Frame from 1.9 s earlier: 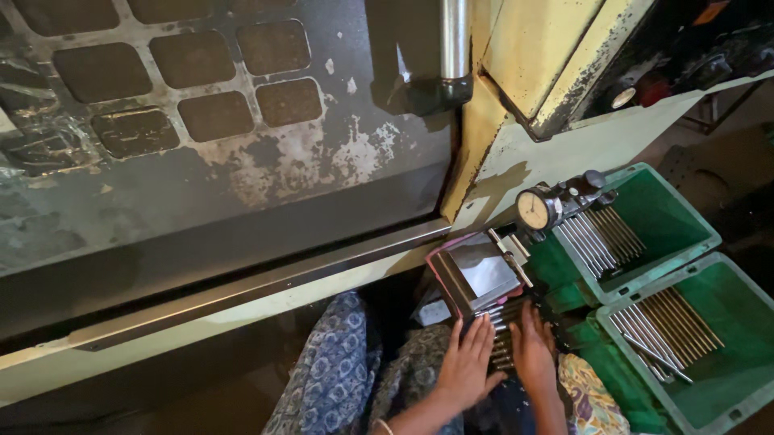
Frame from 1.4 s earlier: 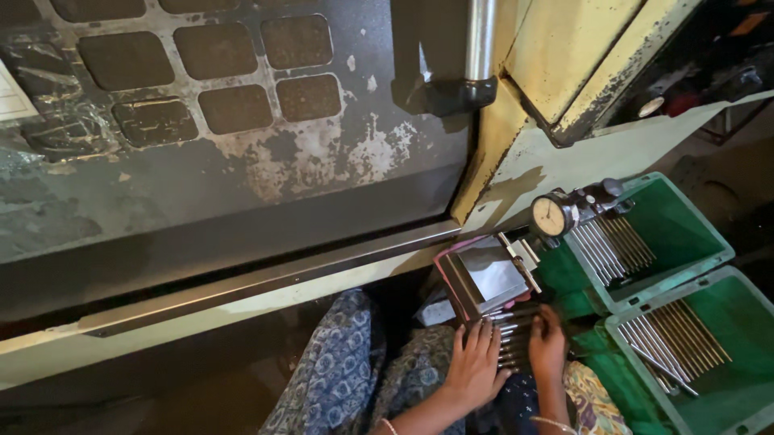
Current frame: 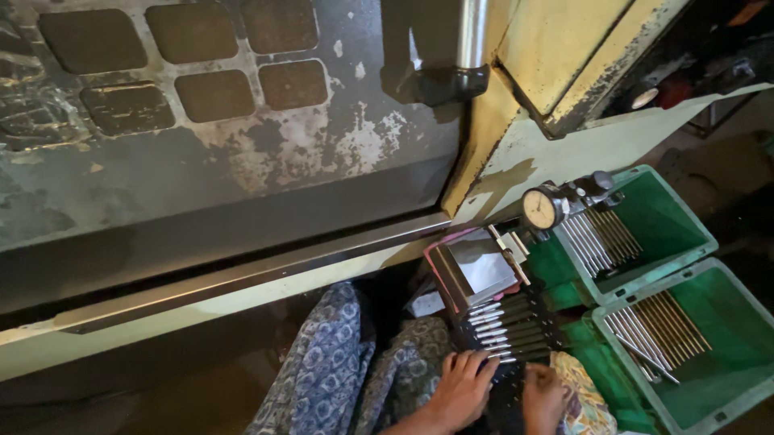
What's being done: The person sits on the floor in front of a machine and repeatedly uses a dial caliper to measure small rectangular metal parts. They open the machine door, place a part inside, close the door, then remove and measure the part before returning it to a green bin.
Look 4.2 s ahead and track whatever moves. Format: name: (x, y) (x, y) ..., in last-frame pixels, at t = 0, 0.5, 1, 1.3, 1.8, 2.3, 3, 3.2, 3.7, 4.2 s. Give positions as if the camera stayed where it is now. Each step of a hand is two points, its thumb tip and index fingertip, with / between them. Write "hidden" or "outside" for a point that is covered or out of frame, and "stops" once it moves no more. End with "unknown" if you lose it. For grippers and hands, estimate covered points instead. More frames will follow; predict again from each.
grey sliding machine door: (214, 95) (214, 95) (214, 95) (214, 95) (214, 95) (214, 95) (214, 95) (168, 60) (174, 59) (177, 58)
steel rod: (647, 360) (647, 360) (632, 346) (650, 325) (569, 379) (540, 389) (503, 353) (492, 344) (468, 321) (473, 337)
left hand: (489, 389)/(495, 359) (494, 374)/(495, 358) (498, 402)/(510, 389) (519, 401)/(530, 389) (584, 396)/(582, 353) (553, 399)/(562, 370) (466, 61)/(426, 12) outside (499, 6)/outside (505, 4)/outside
right hand: (528, 364)/(532, 363) (568, 359)/(564, 350) (611, 338)/(631, 339) (630, 332)/(649, 324) (595, 387)/(578, 361) (561, 368)/(541, 345) (529, 313)/(513, 290) (532, 299)/(515, 279) (520, 316)/(500, 294) (507, 321)/(485, 300)

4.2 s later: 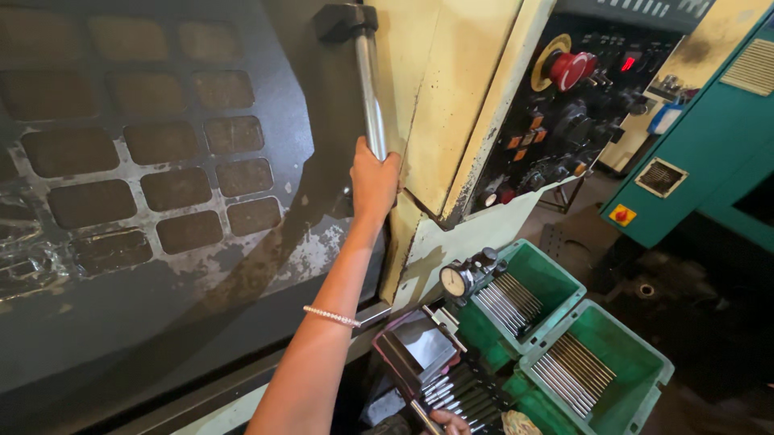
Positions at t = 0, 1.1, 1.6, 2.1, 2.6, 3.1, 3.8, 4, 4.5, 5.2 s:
grey sliding machine door: (121, 208) (121, 208) (120, 206) (119, 205) (117, 205) outside outside outside outside outside
steel rod: (426, 418) (416, 422) (415, 426) (408, 426) (418, 429) (408, 404) (280, 328) (221, 288) (109, 240) (120, 206)
machined steel rod: hidden hidden hidden hidden hidden hidden (8, 213) (8, 213) (57, 214) (89, 231)
left hand: (392, 154)/(378, 142) (390, 154)/(376, 147) (393, 154)/(381, 147) (391, 154)/(379, 145) (387, 156)/(379, 153) (273, 169)/(261, 166) outside outside outside outside
right hand: (451, 395)/(429, 380) (445, 394)/(423, 387) (443, 397)/(418, 389) (433, 391)/(417, 393) (433, 398)/(421, 408) (403, 383)/(391, 395) (294, 297)/(278, 319) (229, 246)/(221, 271) (98, 192)/(84, 205) (138, 184)/(121, 201)

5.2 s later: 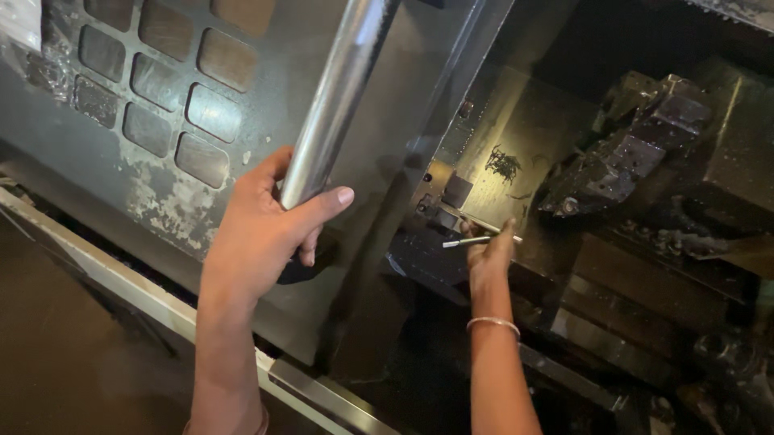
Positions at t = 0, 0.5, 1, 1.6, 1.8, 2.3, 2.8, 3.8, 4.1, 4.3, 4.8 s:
grey sliding machine door: (169, 115) (166, 114) (180, 124) (179, 118) (180, 112) (138, 72) (121, 66) (283, 175) (379, 215) (429, 233) (493, 264)
steel rod: (490, 228) (469, 222) (464, 219) (461, 216) (458, 215) (454, 214) (449, 211) hidden hidden hidden hidden
machined steel rod: (467, 242) (477, 260) (486, 253) (480, 257) (482, 251) (468, 244) (465, 246) outside hidden hidden hidden
left hand: (346, 195)/(327, 163) (348, 195)/(332, 173) (344, 195)/(326, 175) (358, 196)/(335, 175) (359, 195)/(333, 178) (362, 196)/(341, 180) (364, 194)/(344, 180) (628, 350)/(573, 326) outside/(706, 390) outside outside
right hand: (515, 220)/(489, 221) (490, 224)/(504, 243) (480, 229)/(485, 228) (476, 224)/(483, 222) (475, 223)/(483, 222) (476, 202)/(474, 209) (477, 202)/(473, 210) outside outside outside outside

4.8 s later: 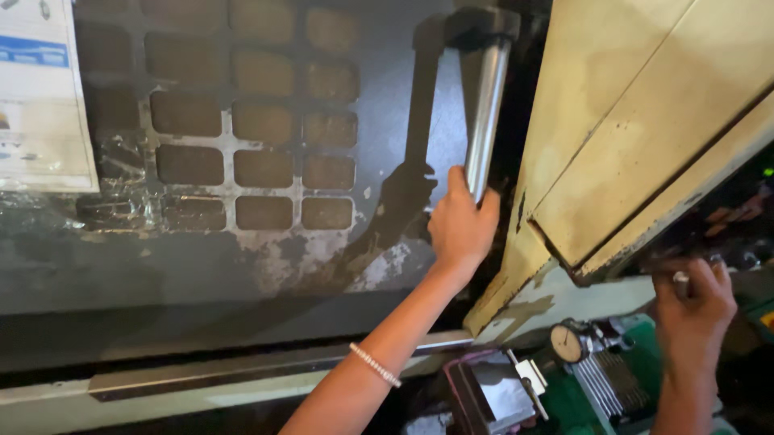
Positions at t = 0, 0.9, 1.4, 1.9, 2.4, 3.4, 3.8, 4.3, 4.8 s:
grey sliding machine door: (224, 169) (288, 218) (287, 234) stops
machined steel rod: (681, 282) (520, 376) (538, 388) (538, 386) (535, 388) (540, 382) (534, 384) (542, 372) (570, 397)
left hand: (488, 189)/(462, 169) (551, 195)/(528, 182) (554, 198)/(538, 185) (554, 205)/(531, 179) (556, 192)/(531, 168) (558, 189)/(538, 181) (556, 190)/(530, 169) (554, 192)/(534, 178) (555, 193)/(535, 184)
right hand: (659, 277)/(663, 274) (514, 384)/(511, 375) (511, 401)/(514, 390) (509, 389)/(512, 379) (508, 396)/(506, 390) (515, 392)/(515, 390) (504, 390)/(506, 386) (511, 381)/(513, 372) (550, 385)/(558, 397)

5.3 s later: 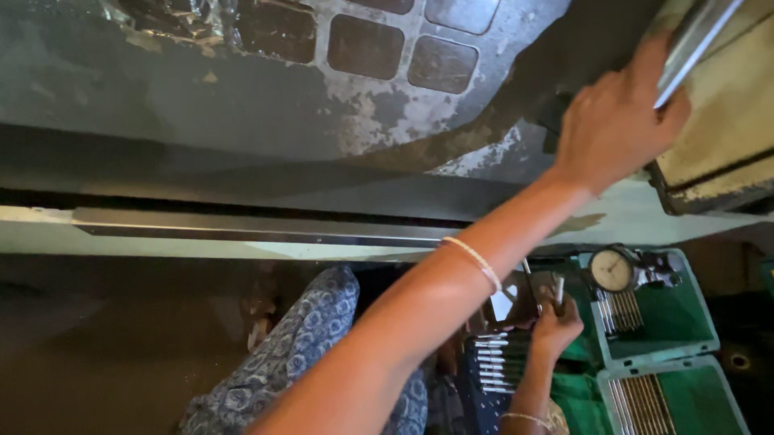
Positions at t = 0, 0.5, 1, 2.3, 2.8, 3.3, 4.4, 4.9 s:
grey sliding machine door: (302, 73) (294, 130) stops
machined steel rod: (558, 296) (459, 341) (456, 341) (440, 358) (476, 357) (447, 352) (465, 359) (439, 355)
brass-coloured gauge plate: (544, 290) (454, 330) (419, 338) (428, 340) (436, 354) (393, 376) (381, 374) (381, 374)
dark steel gauge block: hidden hidden (400, 347) (438, 316) (412, 313) (425, 357) stops
left hand: (678, 92)/(666, 29) (453, 310)/(455, 301) (405, 305)/(412, 328) (420, 305)/(443, 316) (426, 314)/(416, 336) (430, 335)/(426, 356) stops
right hand: (546, 287)/(551, 289) (448, 346)/(453, 339) (434, 343)/(430, 337) (423, 356)/(417, 359) (453, 353)/(448, 362) (462, 370)/(463, 357) (466, 378)/(469, 371) (443, 382)/(454, 364)

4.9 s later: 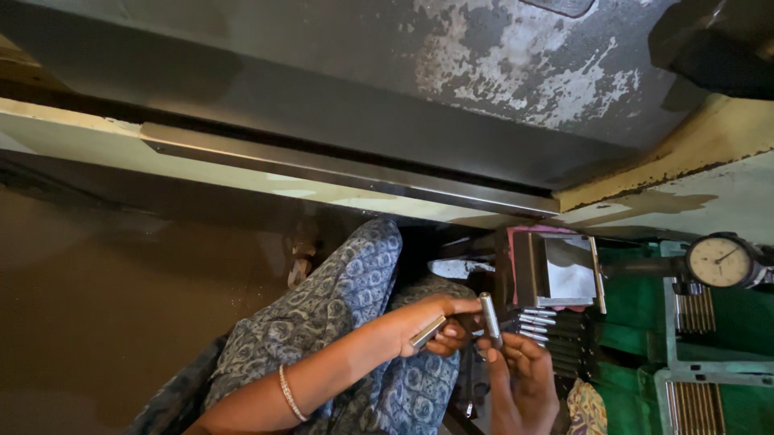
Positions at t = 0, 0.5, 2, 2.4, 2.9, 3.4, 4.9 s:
machined steel rod: (492, 324) (487, 323) (462, 293) (459, 294) (494, 302) (435, 307) (470, 298)
brass-coloured gauge plate: (428, 332) (425, 333) (399, 306) (401, 310) (411, 327) hidden (622, 268)
dark steel gauge block: (472, 320) (468, 322) (454, 290) (459, 300) (458, 313) (435, 298) (610, 266)
left hand: (481, 300)/(477, 326) (475, 305)/(461, 327) (451, 268)/(453, 291) (458, 278)/(458, 297) (464, 287)/(459, 314) (438, 271)/(451, 291) (477, 286)/(489, 281)
right hand: (494, 352)/(509, 335) (486, 352)/(498, 338) (469, 320)/(474, 304) (459, 322)/(458, 311) (479, 308)/(473, 313) (432, 313)/(443, 314) (613, 276)/(617, 282)

